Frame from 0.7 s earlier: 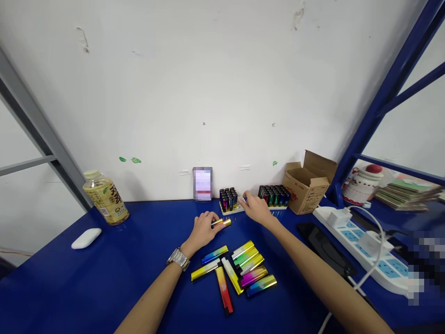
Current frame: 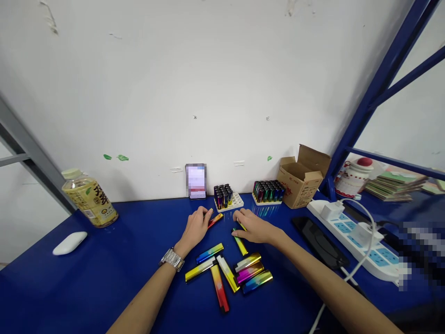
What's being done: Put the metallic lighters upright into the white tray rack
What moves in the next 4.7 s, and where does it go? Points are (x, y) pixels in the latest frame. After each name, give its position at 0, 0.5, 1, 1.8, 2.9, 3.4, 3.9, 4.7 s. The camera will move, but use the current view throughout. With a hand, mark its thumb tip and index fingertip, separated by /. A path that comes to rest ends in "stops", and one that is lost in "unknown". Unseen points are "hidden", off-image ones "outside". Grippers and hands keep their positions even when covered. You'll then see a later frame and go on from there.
blue-gold metallic lighter: (205, 215) (204, 210) (203, 207) (197, 211) (196, 207) (202, 200) (222, 203) (236, 187)
silver-gold metallic lighter: (241, 225) (240, 212) (244, 202) (243, 202) (240, 196) (235, 199) hidden hidden
left hand: (212, 210)/(209, 216) (207, 208)/(208, 207) (206, 207)/(202, 208) (202, 203)/(196, 218) (201, 199)/(200, 213) (203, 200)/(203, 203) (215, 208)/(216, 198) (220, 215)/(217, 217)
right hand: (234, 232)/(236, 226) (242, 218)/(240, 216) (241, 192)/(242, 206) (243, 195)/(246, 206) (241, 193)/(238, 193) (240, 197)/(234, 198) (227, 204)/(225, 202) (236, 187)/(234, 187)

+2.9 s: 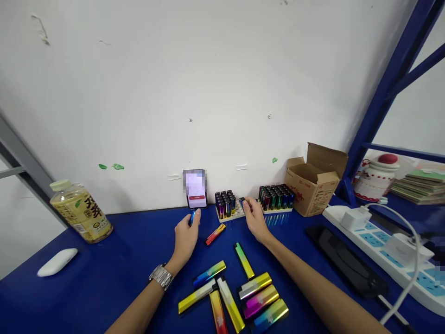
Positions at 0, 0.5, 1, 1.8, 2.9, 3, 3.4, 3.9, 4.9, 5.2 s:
blue-gold metallic lighter: (193, 218) (200, 209) (221, 213) (238, 194) stops
red-gold metallic lighter: (216, 234) (216, 234) (216, 234) (218, 230) (215, 221) (217, 216) (219, 220) (214, 218) (210, 225) (214, 227)
green-gold metallic lighter: (244, 261) (244, 261) (244, 261) (244, 261) (235, 233) (237, 220) (242, 213) (249, 218) (244, 220) (244, 215)
left hand: (199, 208)/(198, 225) (202, 209)/(202, 213) (215, 218)/(216, 207) (221, 226)/(218, 229) (219, 219)/(219, 215) (218, 218)/(220, 209) (219, 222)/(220, 221) (217, 220)/(219, 218) (215, 222)/(209, 234) (220, 223)/(212, 235)
right hand: (243, 201)/(241, 200) (243, 204)/(237, 206) (228, 213)/(226, 212) (238, 194)/(237, 193) (232, 238)/(235, 237) (231, 222)/(231, 221) (236, 211)/(233, 218) (241, 219)/(251, 229) (243, 210)/(240, 224) (248, 205)/(237, 211)

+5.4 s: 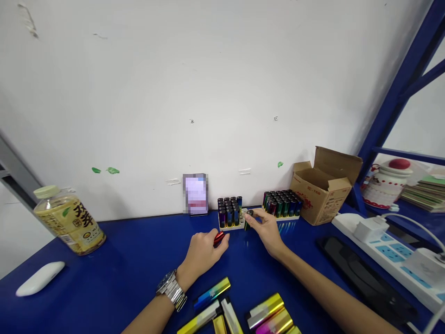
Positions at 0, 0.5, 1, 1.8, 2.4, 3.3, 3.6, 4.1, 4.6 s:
red-gold metallic lighter: (219, 238) (220, 239) (223, 238) (244, 210) (241, 210) hidden hidden hidden hidden
blue-gold metallic lighter: (212, 293) (212, 293) (212, 293) (212, 293) (212, 293) (227, 233) (227, 231) (228, 234) (222, 236)
green-gold metallic lighter: (253, 216) (246, 209) (240, 203) hidden hidden hidden hidden hidden hidden
silver-gold metallic lighter: (265, 310) (265, 310) (265, 310) (265, 310) (265, 310) (247, 222) (258, 226) (258, 226) (256, 212)
left hand: (225, 234)/(216, 246) (228, 235)/(218, 247) (216, 230)/(219, 236) (221, 228)/(221, 238) (225, 229)/(221, 244) (231, 238)/(227, 241) (233, 232)/(233, 228) (235, 237)/(232, 236) (232, 233)/(226, 234)

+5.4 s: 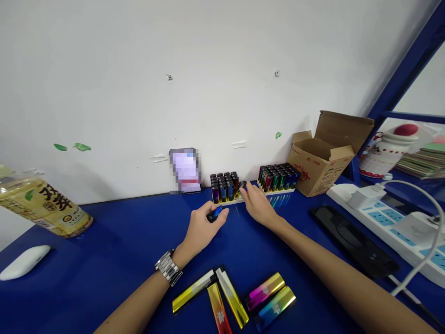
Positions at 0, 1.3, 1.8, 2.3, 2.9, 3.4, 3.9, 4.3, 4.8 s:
blue-gold metallic lighter: (215, 213) (227, 214) (243, 192) (238, 190) stops
yellow-silver metallic lighter: (193, 290) (193, 290) (193, 290) (193, 290) (193, 290) (177, 303) (192, 240) (211, 221) (203, 218)
red-gold metallic lighter: (219, 310) (219, 310) (219, 310) (219, 310) (219, 310) (228, 276) (235, 253) (222, 243) (221, 242)
yellow-silver metallic lighter: (232, 297) (232, 297) (232, 297) (232, 297) (232, 297) (233, 300) (231, 240) (225, 218) (225, 218)
pink-gold metallic lighter: (265, 290) (265, 290) (265, 290) (265, 290) (265, 290) (265, 290) (265, 290) (265, 290) (243, 224)
light blue-gold metallic lighter: (276, 307) (276, 307) (276, 307) (276, 307) (276, 307) (276, 307) (276, 307) (274, 305) (246, 239)
left hand: (226, 209)/(212, 218) (223, 213)/(228, 221) (221, 209)/(225, 214) (211, 199)/(212, 200) (190, 173)/(189, 176) (235, 304)/(235, 258) (231, 242)/(230, 216) (213, 226)/(210, 216) (206, 217)/(199, 219)
right hand: (241, 190)/(240, 190) (226, 213)/(225, 209) (247, 188)/(246, 185) (245, 197)/(243, 177) (241, 205)/(244, 208) (270, 222)/(280, 217) (273, 224)/(297, 238) (284, 324)/(256, 269) (246, 234)/(251, 225)

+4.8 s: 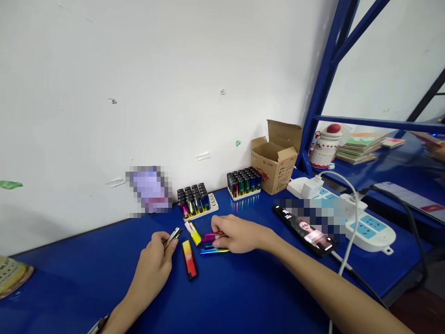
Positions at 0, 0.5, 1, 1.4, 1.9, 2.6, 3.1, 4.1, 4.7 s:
yellow-silver metallic lighter: (172, 238) (159, 225) (161, 231) (162, 236) stops
pink-gold metallic lighter: (211, 237) (217, 198) (218, 206) (216, 210) (214, 211) (218, 207) stops
left hand: (174, 237)/(169, 240) (170, 220)/(165, 223) unknown
right hand: (214, 245)/(218, 236) (212, 204)/(211, 202) (205, 205)/(222, 215) (204, 211)/(222, 218) (209, 201)/(221, 218) (218, 198)/(221, 212) stops

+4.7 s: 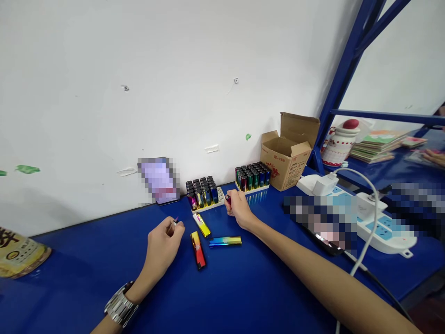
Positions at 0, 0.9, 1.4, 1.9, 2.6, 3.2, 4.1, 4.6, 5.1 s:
yellow-silver metallic lighter: (174, 224) (172, 225) (172, 225) (179, 229) (219, 185) (213, 184) stops
yellow-silver metallic lighter: (202, 225) (202, 225) (202, 225) (201, 226) (200, 228) (191, 225) (178, 222) (174, 230) (175, 229)
pink-gold metallic lighter: (229, 199) (219, 178) (215, 183) (215, 183) hidden hidden hidden hidden hidden
light blue-gold metallic lighter: (225, 241) (225, 241) (225, 241) (225, 241) (225, 241) (225, 241) (211, 206) (221, 207) (220, 205)
left hand: (181, 221)/(170, 234) (179, 226)/(168, 233) (182, 223)/(176, 224) (190, 229)/(181, 217) (199, 229)/(206, 224) (189, 228)/(193, 222) (183, 220)/(181, 224) (182, 222)/(174, 239) (181, 224)/(172, 241)
right hand: (228, 191)/(231, 203) (217, 179)/(214, 179) (221, 188)/(214, 180) (182, 221)/(184, 217) (226, 184)/(219, 186) (215, 221)/(217, 215) (200, 208)/(206, 213) (216, 194)/(220, 213) (216, 196)/(220, 211)

